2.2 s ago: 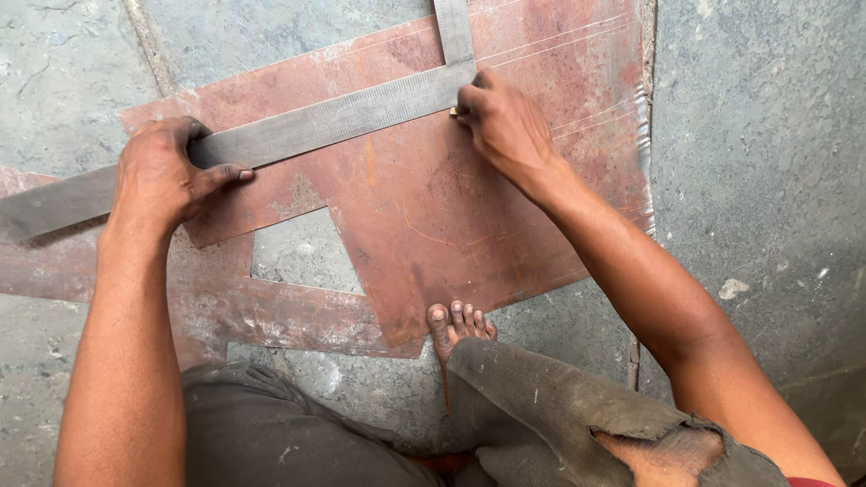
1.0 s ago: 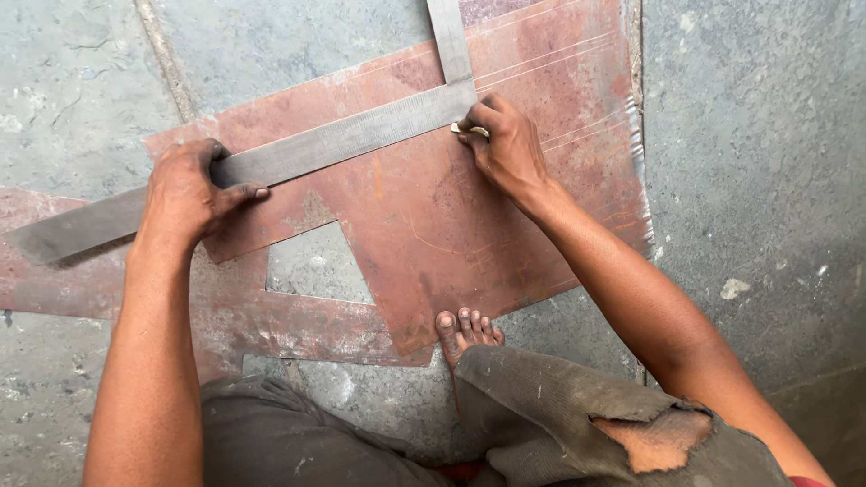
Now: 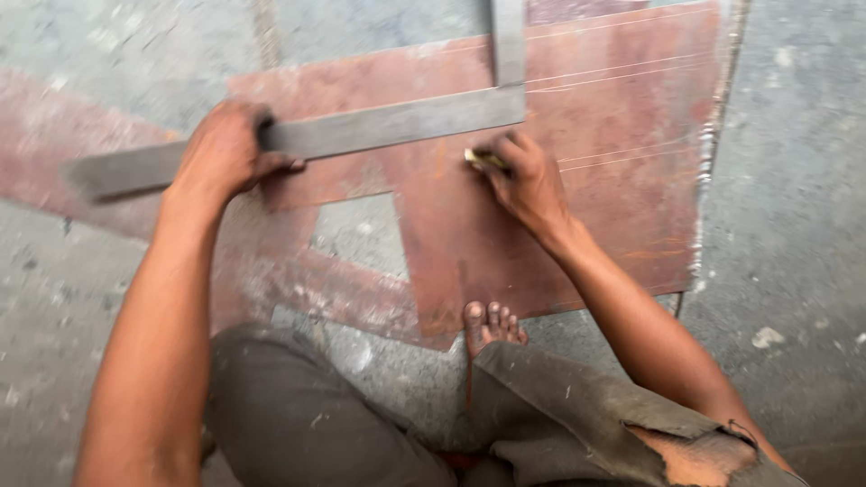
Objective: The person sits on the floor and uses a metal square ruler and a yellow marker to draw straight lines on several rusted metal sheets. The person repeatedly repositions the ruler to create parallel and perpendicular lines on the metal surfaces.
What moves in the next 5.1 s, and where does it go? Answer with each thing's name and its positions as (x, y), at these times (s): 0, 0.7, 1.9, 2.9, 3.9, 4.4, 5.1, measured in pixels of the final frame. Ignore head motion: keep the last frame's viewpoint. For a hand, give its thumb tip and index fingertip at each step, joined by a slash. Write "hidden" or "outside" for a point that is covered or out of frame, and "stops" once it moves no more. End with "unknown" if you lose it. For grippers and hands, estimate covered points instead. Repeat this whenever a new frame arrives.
steel L-shaped square ruler: (338, 134) (334, 131) (338, 130) (320, 270) (312, 246) stops
small yellow marker: (484, 158) (426, 143) (403, 145) hidden (486, 272) (475, 255) (474, 266)
large notched rusty metal sheet: (480, 169) (480, 169) (480, 169) (454, 165) (431, 171) stops
left hand: (297, 166)/(262, 133) (305, 169)/(274, 125) (306, 169)/(280, 125) (296, 302)/(267, 265) (288, 272)/(263, 241) stops
right hand: (477, 166)/(479, 153) (438, 143)/(439, 144) (411, 141)/(415, 147) (652, 286)/(657, 283) (482, 275)/(485, 265) (485, 266)/(486, 265) (479, 268)/(479, 266)

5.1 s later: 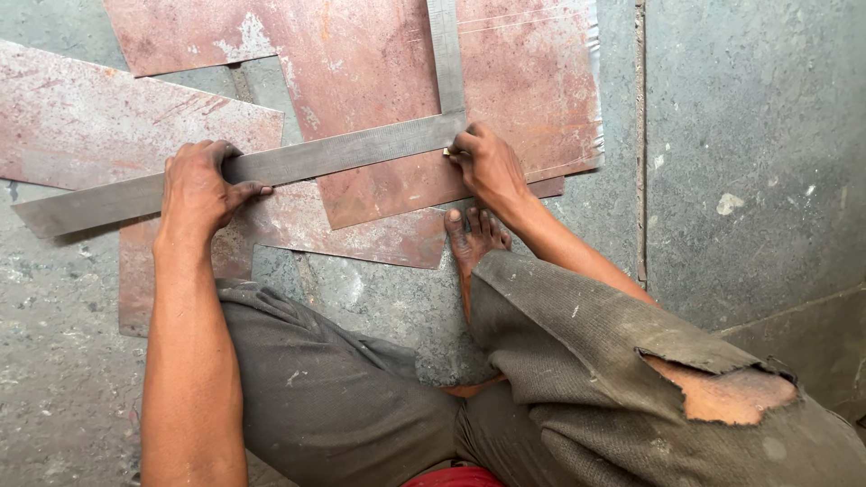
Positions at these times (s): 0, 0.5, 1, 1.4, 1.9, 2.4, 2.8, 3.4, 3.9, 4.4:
steel L-shaped square ruler: (284, 164) (262, 168) (257, 178) (268, 174) (273, 172) (274, 172) (274, 172) (274, 171) (351, 25) outside
small yellow marker: (451, 153) (501, 151) (505, 159) (452, 161) (366, 176) (357, 178) (350, 180) (427, 172) (488, 166) hidden
left hand: (269, 193)/(235, 161) (237, 204)/(216, 171) (240, 212)/(211, 172) (242, 205)/(212, 170) (249, 205)/(214, 169) (251, 206)/(215, 165) (253, 205)/(218, 166) (247, 198)/(212, 168) (388, 74)/(340, 68) (428, 52)/(381, 44)
right hand: (456, 154)/(455, 152) (496, 157)/(496, 151) (497, 163)/(500, 150) (445, 165)/(444, 154) (360, 182)/(364, 172) (384, 241)/(382, 231) (341, 186)/(345, 176) (393, 265)/(392, 260) (480, 173)/(479, 159) (426, 214)/(454, 177)

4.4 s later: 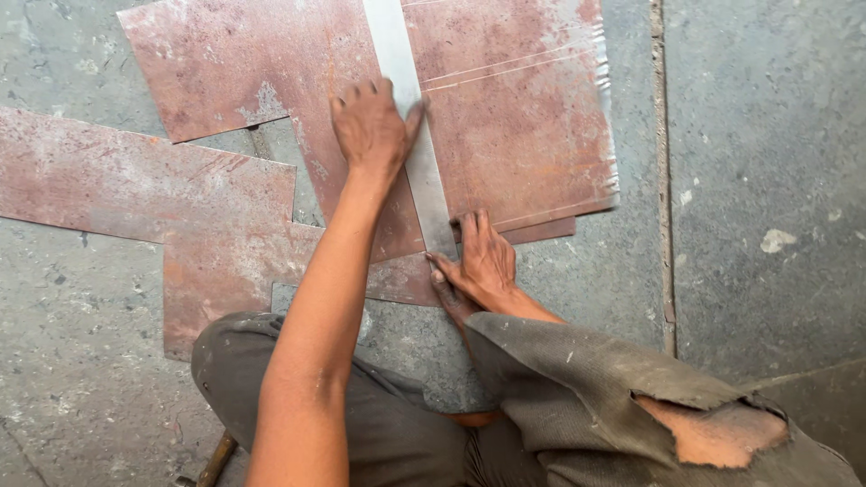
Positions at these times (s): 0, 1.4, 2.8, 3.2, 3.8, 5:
steel L-shaped square ruler: (392, 54) (400, 60) (396, 46) (400, 52) (398, 62) (330, 29)
small yellow marker: hidden hidden outside hidden hidden (716, 140)
large notched rusty metal sheet: (413, 92) (413, 92) (413, 92) (413, 92) (413, 92) (465, 90)
left hand: (429, 102)/(386, 96) (431, 91)/(390, 27) (433, 76)/(389, 6) (417, 77)/(389, 16) (422, 83)/(388, 25) (350, 259)/(316, 245)
right hand: (429, 258)/(459, 221) (430, 251)/(458, 214) outside unknown

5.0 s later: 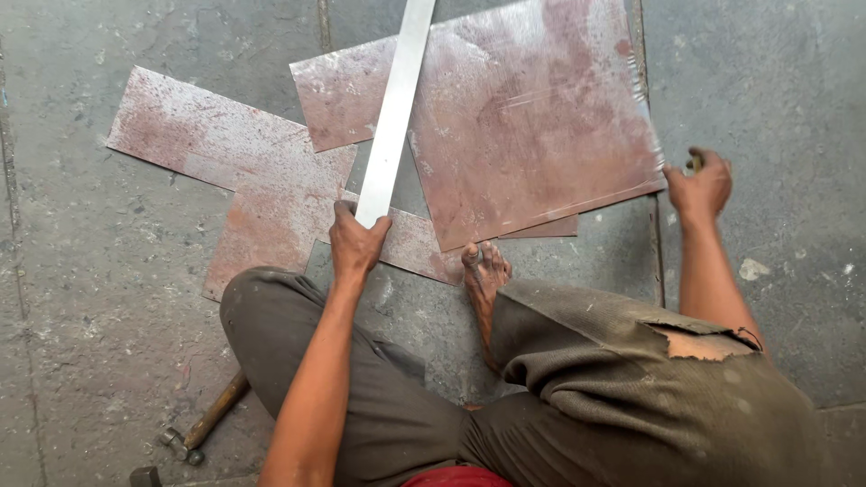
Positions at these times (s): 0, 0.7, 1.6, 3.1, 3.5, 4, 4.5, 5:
steel L-shaped square ruler: (413, 38) (426, 69) (394, 69) (412, 105) (417, 116) (419, 128) (435, 193) (433, 186)
small yellow marker: (694, 164) hidden hidden hidden hidden (467, 227) (485, 187) (470, 245)
large notched rusty metal sheet: (498, 111) (491, 92) stops
left hand: (388, 222)/(360, 210) (447, 192)/(430, 196) (434, 109)/(384, 68) (454, 117)/(459, 130) (457, 128)/(458, 144) (424, 146)/(427, 159) (429, 225)/(422, 228) (436, 234)/(426, 234)
right hand: (659, 165)/(682, 148) (442, 245)/(463, 197) (438, 246)/(461, 214) (436, 248)/(457, 215) (439, 243)/(462, 214) (447, 244)/(468, 222) (485, 195)/(479, 191) (461, 245)/(464, 235)

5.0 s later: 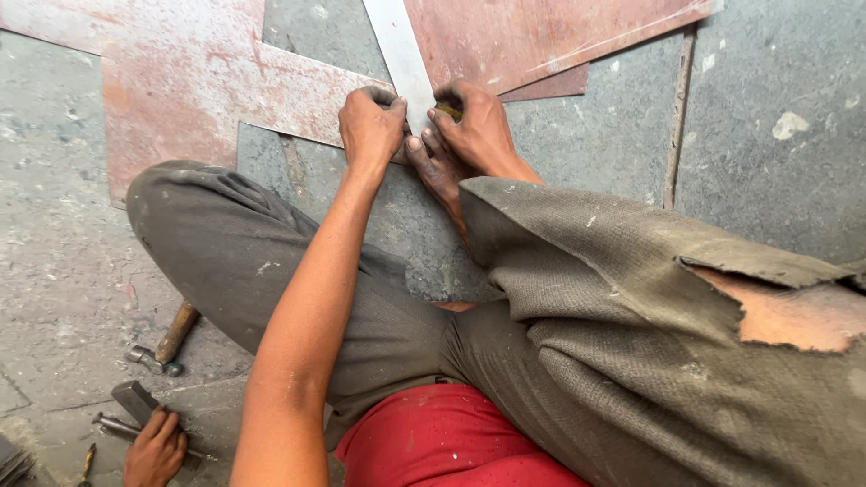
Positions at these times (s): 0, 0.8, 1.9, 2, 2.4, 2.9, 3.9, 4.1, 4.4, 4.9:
steel L-shaped square ruler: (391, 24) (301, 8) outside outside outside outside outside outside outside outside
small yellow marker: (448, 111) (493, 14) hidden hidden hidden hidden hidden hidden hidden (426, 82)
left hand: (402, 97)/(390, 99) (296, 57)/(297, 82) outside outside outside outside outside outside outside outside
right hand: (435, 111)/(439, 96) outside (400, 118)/(431, 74) (403, 115)/(433, 76) (407, 110)/(441, 82) (411, 109)/(441, 84) unknown

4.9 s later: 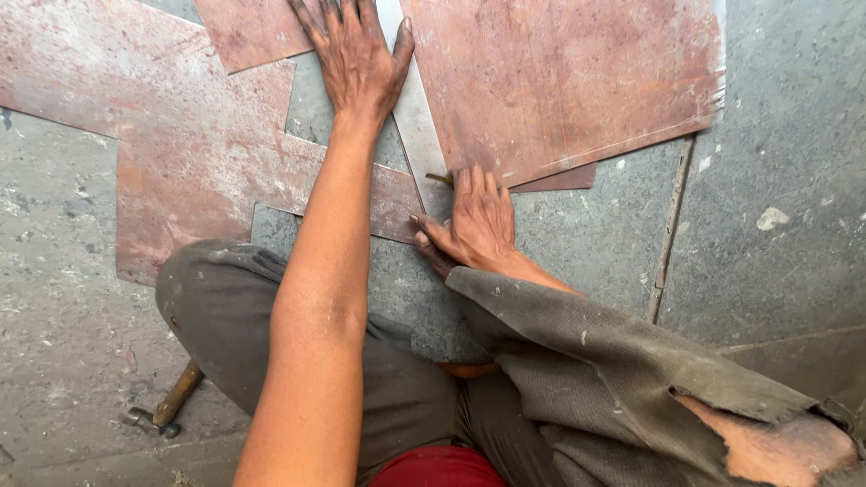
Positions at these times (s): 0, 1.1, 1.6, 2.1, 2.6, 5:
steel L-shaped square ruler: (391, 24) (362, 21) (363, 28) (361, 13) (364, 18) (368, 27)
left hand: (410, 21)/outside (385, 29)/outside (383, 33)/outside (386, 26)/outside (387, 32)/outside (376, 29)/outside
right hand: (424, 219)/(463, 180) (407, 228)/(442, 182) (406, 227)/(437, 186) (407, 223)/(438, 180) (406, 227)/(440, 183) (470, 215)/(454, 201)

